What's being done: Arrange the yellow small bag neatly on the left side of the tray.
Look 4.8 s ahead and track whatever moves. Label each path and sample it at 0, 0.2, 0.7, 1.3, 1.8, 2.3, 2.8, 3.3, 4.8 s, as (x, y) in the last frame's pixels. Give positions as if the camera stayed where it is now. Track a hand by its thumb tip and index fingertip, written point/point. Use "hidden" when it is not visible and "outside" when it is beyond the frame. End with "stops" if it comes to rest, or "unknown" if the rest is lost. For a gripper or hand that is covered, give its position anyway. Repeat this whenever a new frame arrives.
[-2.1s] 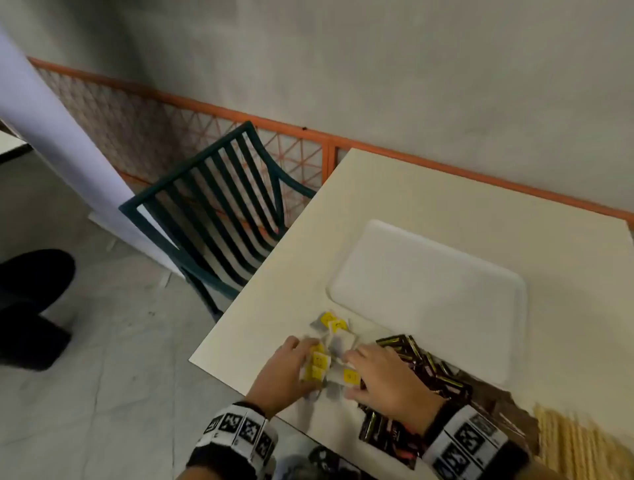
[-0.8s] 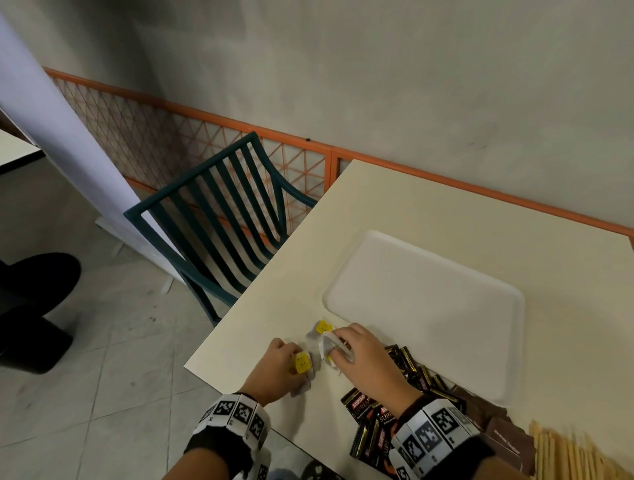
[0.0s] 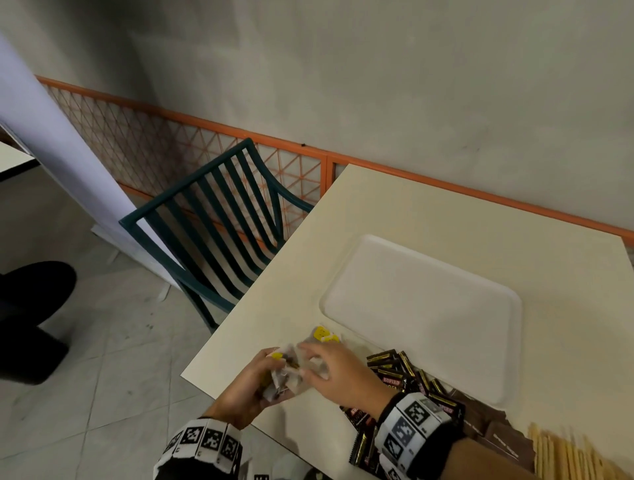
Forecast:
bunch of yellow-tag tea bags: (286, 372) (270, 381) (269, 389) (323, 384) (372, 372) (351, 326) (315, 276) (320, 279) (335, 265)
yellow-tag tea bag: hidden hidden hidden hidden hidden hidden (368, 282) (386, 256) (369, 243)
left hand: (289, 362)/(294, 354) (272, 375)/(278, 361) (272, 384)/(277, 370) (316, 361)/(339, 348) (385, 365)/(374, 344) (357, 311)/(367, 315) (320, 263)/(328, 266) (321, 266)/(328, 273) (337, 255)/(342, 258)
right hand: (299, 367)/(294, 341) (325, 358)/(314, 326) (327, 369)/(313, 361) (329, 377)/(316, 344) (379, 377)/(391, 341) (358, 329)/(360, 323) (364, 284)/(365, 276) (383, 261)/(380, 252) (370, 260)/(367, 243)

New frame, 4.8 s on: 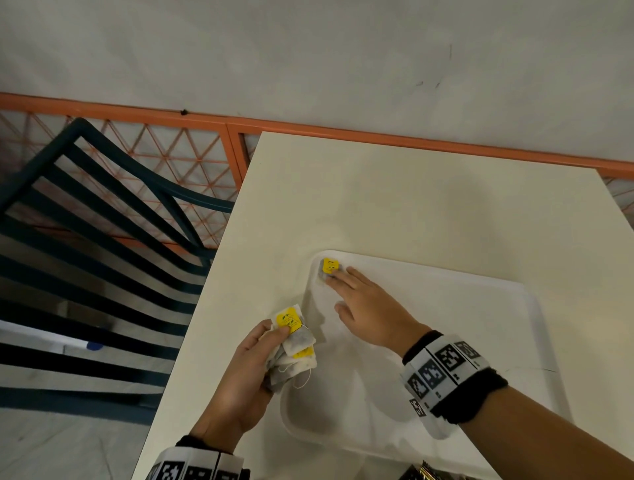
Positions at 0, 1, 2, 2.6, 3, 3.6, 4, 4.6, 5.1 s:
bunch of yellow-tag tea bags: (290, 346) (289, 347) (290, 343) (288, 356) (283, 353) (272, 352) (276, 350) (271, 358) (286, 364)
yellow-tag tea bag: hidden hidden (301, 332) (311, 317) (313, 308) stops
left hand: (289, 328)/(298, 327) (289, 321)/(294, 318) (286, 314)/(293, 306) (289, 335)/(294, 324) (285, 333)/(289, 326) (273, 330)/(276, 323) (276, 325)/(280, 318) (288, 341)/(291, 332) (299, 347)/(304, 333)
right hand: (337, 300)/(325, 271) (354, 286)/(359, 286) (301, 329)/(310, 326) (313, 307)/(311, 297) (315, 310)/(311, 305) (318, 301)/(332, 308) (307, 304)/(321, 326) (326, 339)/(332, 344) (326, 353)/(335, 330)

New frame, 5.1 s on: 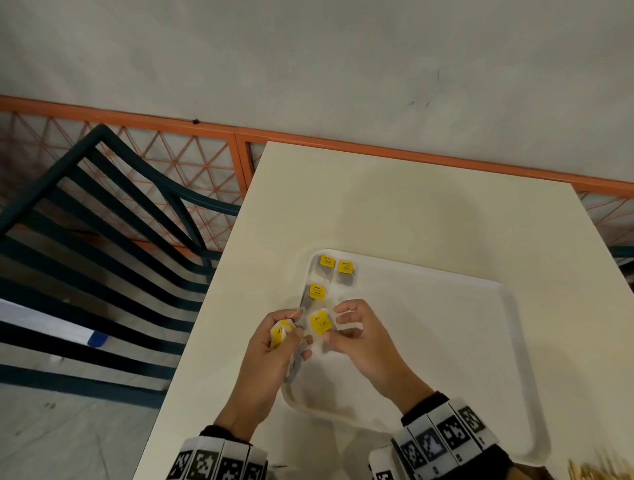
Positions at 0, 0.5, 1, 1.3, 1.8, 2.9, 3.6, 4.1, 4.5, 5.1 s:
bunch of yellow-tag tea bags: (288, 343) (275, 351) (283, 353) (290, 348) (292, 365) (259, 370) (290, 376) (295, 388) (279, 379) (292, 370)
yellow-tag tea bag: (322, 325) (343, 307) (339, 302) stops
yellow-tag tea bag: hidden hidden hidden hidden hidden hidden hidden (321, 359) (338, 337) (333, 333)
left hand: (300, 329)/(304, 317) (287, 332)/(289, 322) (287, 333)/(293, 319) (296, 338)/(301, 314) (295, 357)/(304, 324) (259, 368)/(267, 341) (291, 362)/(301, 333) (301, 373)/(317, 345) (283, 362)/(293, 338) (294, 354)/(303, 342)
right hand: (323, 337)/(332, 316) (356, 318)/(345, 311) (341, 334)/(333, 301) (311, 336)/(311, 330) (316, 354)/(321, 359) (342, 390)/(311, 358) (307, 348)/(307, 335) (328, 362)/(327, 356) (340, 339)/(354, 336) (320, 338)/(324, 356)

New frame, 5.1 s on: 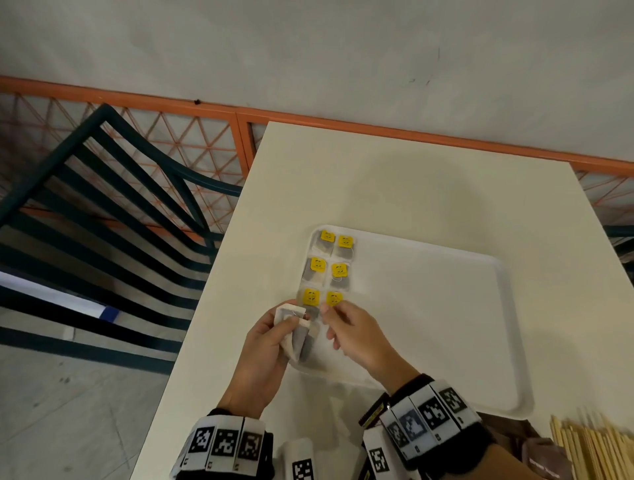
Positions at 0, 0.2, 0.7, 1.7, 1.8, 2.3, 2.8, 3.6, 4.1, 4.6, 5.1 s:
bunch of yellow-tag tea bags: (294, 332) (301, 330) (301, 345) (243, 344) (259, 357) (270, 364) (258, 368) (288, 344) hidden hidden hidden
yellow-tag tea bag: hidden hidden (339, 315) (333, 351) (325, 343) (302, 348) (306, 327) stops
yellow-tag tea bag: hidden hidden hidden hidden hidden hidden hidden hidden (280, 338) (295, 344) (301, 355)
left hand: (296, 318)/(304, 306) (305, 312)/(310, 307) (302, 337)/(310, 321) (248, 333)/(251, 308) (259, 349)/(275, 326) (290, 346)/(294, 356) (259, 346)/(274, 330) (298, 336)/(295, 317) (276, 329)/(273, 307) (286, 338)/(287, 323) (302, 350)/(308, 346)
right hand: (321, 303)/(324, 320) (297, 331)/(311, 331) (329, 324)/(335, 315) (339, 337)/(325, 328) (329, 331)/(318, 326) (295, 349)/(299, 333) (310, 322)/(325, 319) (298, 345)/(304, 343) (335, 331)/(338, 333) (331, 324)/(344, 323) (303, 346)/(303, 340)

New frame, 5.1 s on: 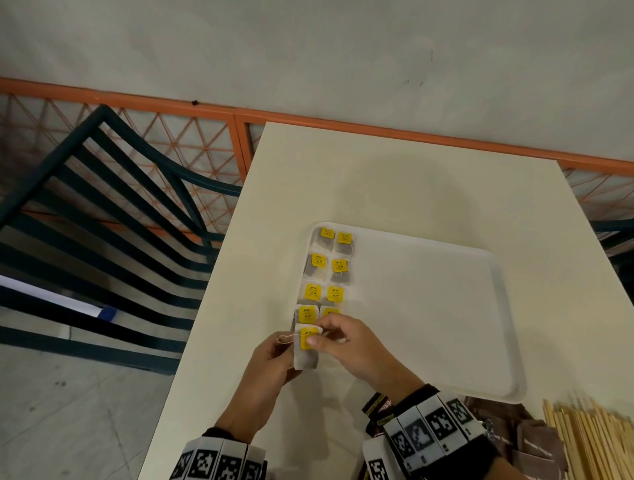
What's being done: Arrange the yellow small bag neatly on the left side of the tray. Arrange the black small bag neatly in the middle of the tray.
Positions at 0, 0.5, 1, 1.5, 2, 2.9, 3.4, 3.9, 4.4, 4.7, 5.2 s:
yellow-tag tea bag: (306, 346) (319, 343) (321, 344) (321, 344) (321, 344) (321, 344) (321, 344) hidden hidden hidden hidden
stack of black coffee sachets: (383, 407) (383, 407) (383, 407) (427, 430) (437, 434) (454, 406) (440, 397) (375, 369) (354, 355) (364, 357) (354, 340)
left hand: (307, 341)/(312, 338) (287, 400)/(294, 398) (365, 428)/(359, 405) (416, 439)/(404, 421) (444, 455)/(411, 398) (458, 425)/(446, 384) (443, 409)/(422, 358) (379, 357)/(375, 327) (370, 340)/(352, 314) (371, 323)/(375, 316) (373, 343)/(385, 320)
right hand: (307, 337)/(307, 332) (319, 338)/(333, 335) (432, 410)/(434, 408) (438, 447)/(439, 382) (449, 432)/(440, 405) (457, 434)/(445, 375) (468, 420)/(468, 402) (400, 369)/(403, 372) (375, 365)/(373, 331) (368, 359)/(365, 322) (366, 342)/(383, 294)

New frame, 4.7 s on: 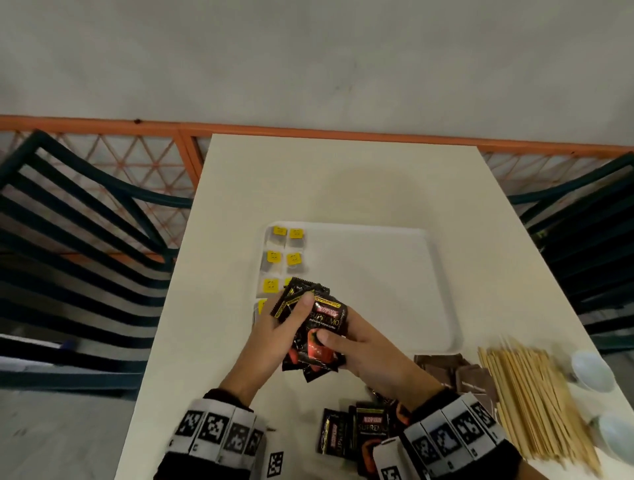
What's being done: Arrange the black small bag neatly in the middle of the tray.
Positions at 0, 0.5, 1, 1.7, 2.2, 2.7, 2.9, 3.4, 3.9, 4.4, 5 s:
stack of black coffee sachets: (310, 327) (302, 316) (289, 314) (275, 302) (285, 298) (284, 289) (285, 288) (276, 289) (282, 291) (284, 289) (271, 292)
black coffee sachet: hidden hidden (319, 295) (319, 233) (319, 230) (317, 225) stops
black coffee sachet: hidden hidden hidden hidden hidden hidden (293, 272) (332, 230) (341, 229) stops
black coffee sachet: hidden hidden hidden hidden hidden hidden hidden (296, 295) (303, 297) (308, 292) (303, 272)
left hand: (311, 296)/(319, 292) (315, 313)/(329, 295) (303, 306)/(308, 290) (286, 293)/(287, 280) (296, 291)/(297, 278) (294, 275)/(290, 269) (291, 272)/(292, 266) (280, 287)/(282, 276) (288, 287)/(290, 277) (292, 283)/(291, 274) (283, 284)/(282, 273)
right hand: (314, 329)/(312, 300) (314, 316)/(330, 275) (319, 303)/(325, 306) (319, 237)/(327, 237) (318, 233)/(335, 228) (295, 258)/(297, 263) (295, 285)/(291, 273) (339, 245)/(336, 244) (349, 238)/(355, 239) (336, 235)/(337, 238) (316, 275)/(310, 274)

